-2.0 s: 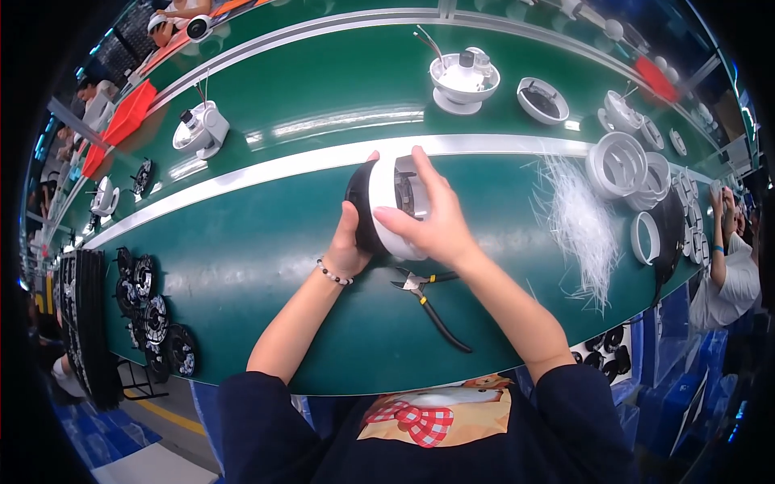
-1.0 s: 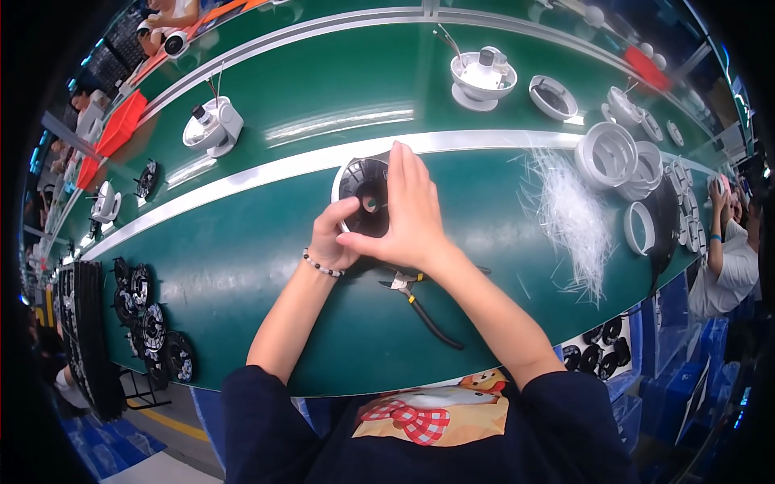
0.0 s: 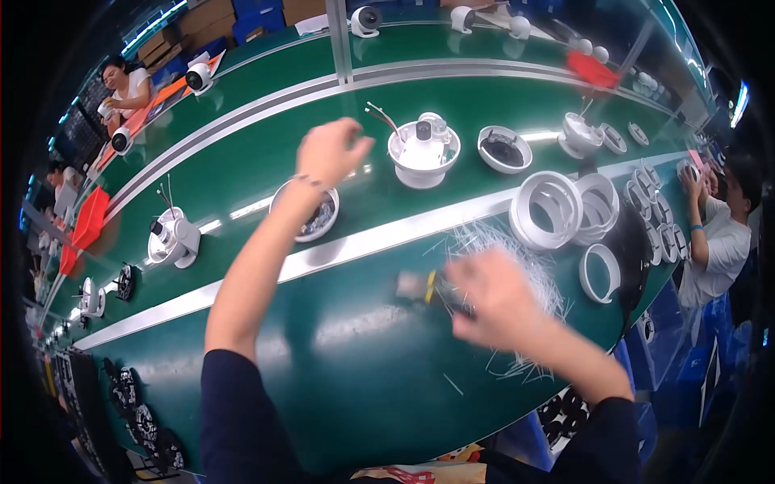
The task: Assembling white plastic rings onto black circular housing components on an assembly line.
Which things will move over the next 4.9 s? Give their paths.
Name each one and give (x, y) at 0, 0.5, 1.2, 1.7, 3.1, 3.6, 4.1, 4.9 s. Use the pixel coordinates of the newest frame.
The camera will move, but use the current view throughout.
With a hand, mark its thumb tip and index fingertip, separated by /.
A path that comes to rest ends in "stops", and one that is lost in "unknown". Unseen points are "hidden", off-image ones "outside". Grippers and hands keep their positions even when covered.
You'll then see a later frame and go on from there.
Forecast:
black and yellow cutting pliers: (431, 289) (423, 124) (453, 101) (237, 157) (152, 169) (284, 414) (259, 399) (259, 399)
black circular housing: (125, 282) (125, 282) (125, 282) (125, 282) (125, 282) (125, 282) (159, 277) (196, 313)
white plastic ring: (599, 272) (599, 272) (599, 272) (599, 272) hidden hidden hidden (560, 282)
left hand: (364, 149)/(345, 138) (387, 136)/(380, 142) (410, 127)/(407, 128) (168, 183)/(168, 168) (309, 280)/(306, 259) (156, 276)/(138, 279) (165, 287)/(164, 279) (188, 332)/(183, 294)
right hand: (463, 315)/(450, 272) (459, 136)/(448, 114) (476, 118)/(466, 92) (278, 169)/(267, 134) (194, 186)/(166, 143) (328, 427)/(299, 390) (317, 415)/(300, 381) (535, 303)/(545, 286)

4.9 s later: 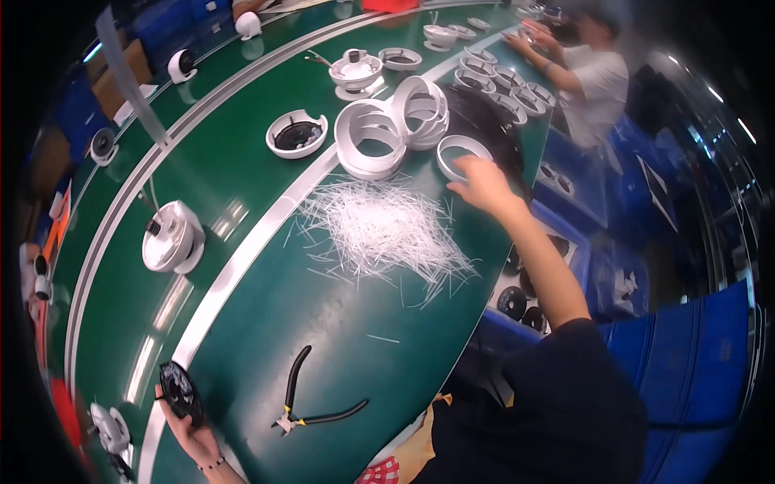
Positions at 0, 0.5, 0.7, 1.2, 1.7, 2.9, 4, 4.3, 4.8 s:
black circular housing: (179, 392) (192, 441) (195, 447) (192, 463) outside outside outside (160, 437) (116, 425)
white plastic ring: (464, 160) (247, 358) (249, 377) (196, 444) outside (184, 481) outside (158, 434) (116, 425)
white plastic ring: hidden hidden hidden hidden hidden (225, 330) (225, 330) (225, 330) (297, 219)
left hand: (186, 421)/(158, 388) (197, 430)/(178, 420) (205, 430)/(180, 423) (216, 434)/(177, 428) (174, 446)/(176, 408) (168, 448)/(176, 406) (162, 473)/(142, 423) (144, 412)/(141, 379) (126, 381)/(114, 371)
right hand: (455, 184)/(454, 166) (306, 321)/(311, 303) (266, 332)/(265, 318) (250, 426)/(182, 355) (237, 462)/(157, 425) (223, 465)/(159, 402) (191, 483)/(141, 420) (186, 443)/(152, 382) (331, 153)/(334, 138)

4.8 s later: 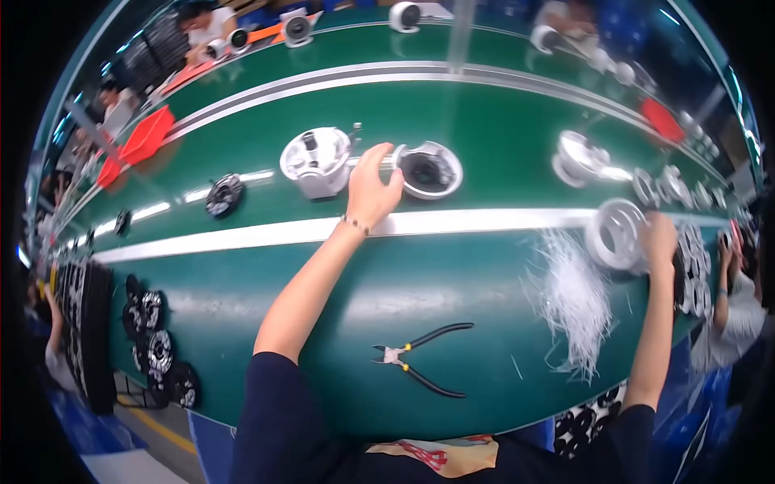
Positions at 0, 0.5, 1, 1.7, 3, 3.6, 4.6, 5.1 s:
black and yellow cutting pliers: (402, 357) (402, 357) (402, 357) (402, 357) (402, 357) (402, 357) (402, 357) (461, 309)
black circular housing: (224, 195) (234, 196) (281, 231) (348, 261) (382, 278) (391, 282) (404, 215) (445, 167)
white plastic ring: (618, 234) (503, 248) (427, 258) (420, 267) (392, 274) (395, 280) (407, 211) (445, 167)
left hand: (390, 167)/(389, 150) (219, 198)/(205, 191) (271, 252)/(270, 237) (336, 283)/(330, 260) (342, 244)/(390, 239) (350, 252)/(398, 243) (355, 203)/(380, 190) (402, 105)/(396, 85)
right hand: (648, 223)/(652, 218) (521, 212)/(520, 207) (445, 306)/(440, 305) (456, 298)/(415, 225) (384, 306)/(417, 212) (382, 321)/(423, 225) (384, 304)/(429, 226) (495, 348)/(498, 302)

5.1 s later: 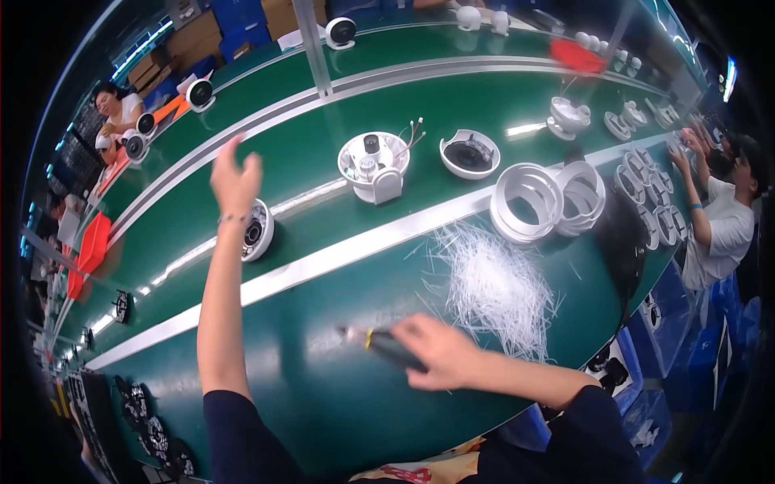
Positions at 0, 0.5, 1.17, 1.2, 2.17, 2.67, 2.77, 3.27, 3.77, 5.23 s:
black and yellow cutting pliers: (369, 339) (430, 160) (442, 141) (445, 141) (380, 386) stops
black circular housing: (122, 306) (122, 306) (122, 306) (122, 306) (122, 306) (158, 280) (160, 277) (192, 297) (212, 324) (246, 383)
white plastic ring: (527, 202) (527, 202) (527, 202) (527, 202) (538, 198) (411, 208) (307, 290) (275, 347) (263, 328) (239, 388)
left hand: (256, 156)/(247, 138) (409, 129)/(403, 126) (437, 125)/(427, 122) (439, 123)/(429, 120) (218, 311)/(212, 297) (142, 297)/(131, 300) (145, 288)/(134, 292) (175, 313)/(173, 306) (199, 349)/(191, 326) (215, 351)/(254, 334)
right hand: (413, 372)/(398, 326) (450, 209)/(464, 163) (465, 179)/(472, 146) (469, 179)/(474, 147) (567, 174)/(565, 161) (406, 186)/(390, 178) (315, 284)/(303, 281) (308, 372)/(263, 323) (281, 368)/(276, 276) (279, 415)/(240, 330)

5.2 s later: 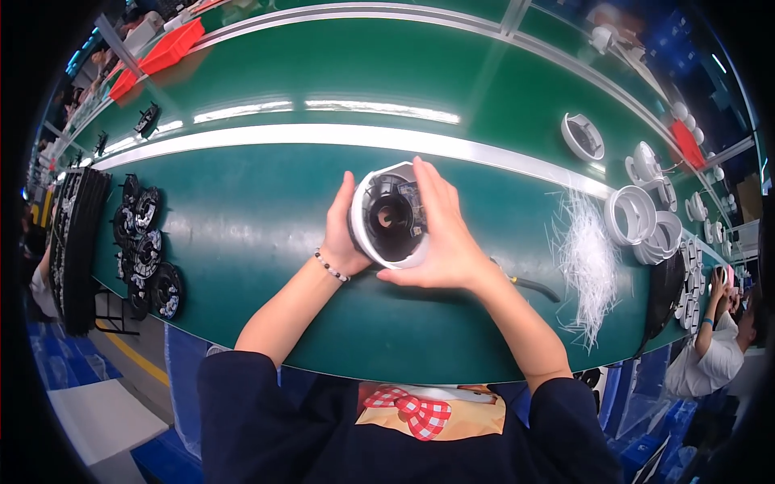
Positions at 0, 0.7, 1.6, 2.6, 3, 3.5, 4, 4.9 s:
black circular housing: (390, 215) (379, 219) (620, 159) stops
white plastic ring: (391, 215) (376, 219) (620, 159) stops
black circular housing: (167, 290) (167, 290) (167, 290) (294, 224) (340, 202) (358, 203) (391, 217) (381, 238)
white plastic ring: (630, 215) (630, 215) (640, 231) (405, 233) (409, 234) (402, 267) (414, 214) (390, 227)
left hand: (346, 169)/(405, 174) (347, 169)/(407, 174) (383, 105)/(366, 82) (283, 236)/(276, 211) (317, 208)/(291, 174) (342, 185)/(339, 178) (373, 221)/(365, 183) (342, 194)/(395, 192)
right hand: (389, 271)/(422, 158) (379, 269)/(417, 167) (625, 194)/(635, 210) (462, 259)/(457, 207) (409, 272)/(403, 178) (420, 312)/(403, 223) (409, 261)/(447, 164) (380, 280)/(424, 173)

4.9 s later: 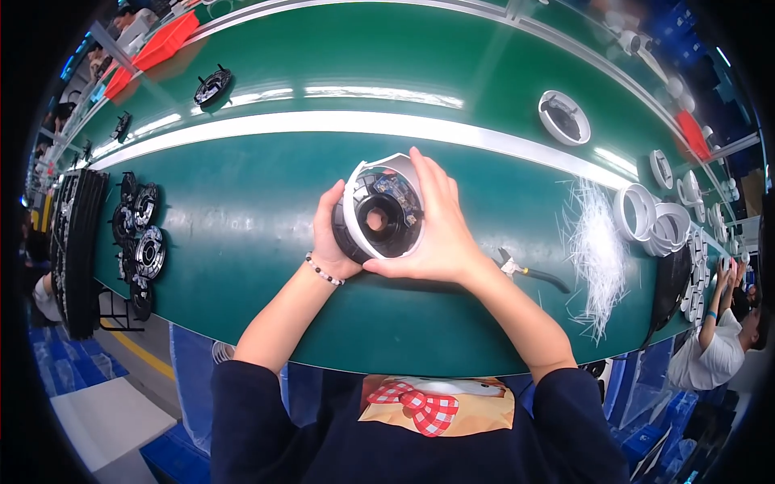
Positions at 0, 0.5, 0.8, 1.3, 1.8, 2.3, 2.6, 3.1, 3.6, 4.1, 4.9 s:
black circular housing: (375, 218) (376, 214) (376, 216) (381, 214) (371, 203) (414, 79) (431, 63) stops
white plastic ring: (385, 208) (390, 208) (382, 212) (381, 213) (369, 202) (413, 79) (431, 63) stops
black circular housing: (213, 87) (213, 87) (213, 87) (213, 87) (213, 87) (213, 87) (213, 87) (297, 59) (279, 77) (311, 155) (340, 185)
white plastic ring: (634, 213) (634, 213) (634, 213) (634, 213) (634, 213) (634, 213) (631, 204) (629, 216) (593, 139) (429, 188) (374, 181)
left hand: (336, 175)/(391, 173) (334, 179)/(388, 168) (335, 176)/(392, 169) (322, 173)/(398, 168) (347, 166)/(395, 160) (345, 61)/(351, 56) (312, 55)/(312, 40) (294, 73)/(270, 66) (295, 90)/(291, 91) (322, 164)/(315, 162) (360, 217)/(337, 167)
right hand: (377, 263)/(421, 152) (380, 262)/(431, 151) (375, 269)/(418, 158) (378, 266)/(417, 158) (371, 253)/(409, 144) (609, 197)/(624, 187) (610, 180)/(626, 198) (626, 183)/(634, 196) (591, 166)/(589, 167) (417, 219)/(431, 192) (361, 199)/(419, 137)

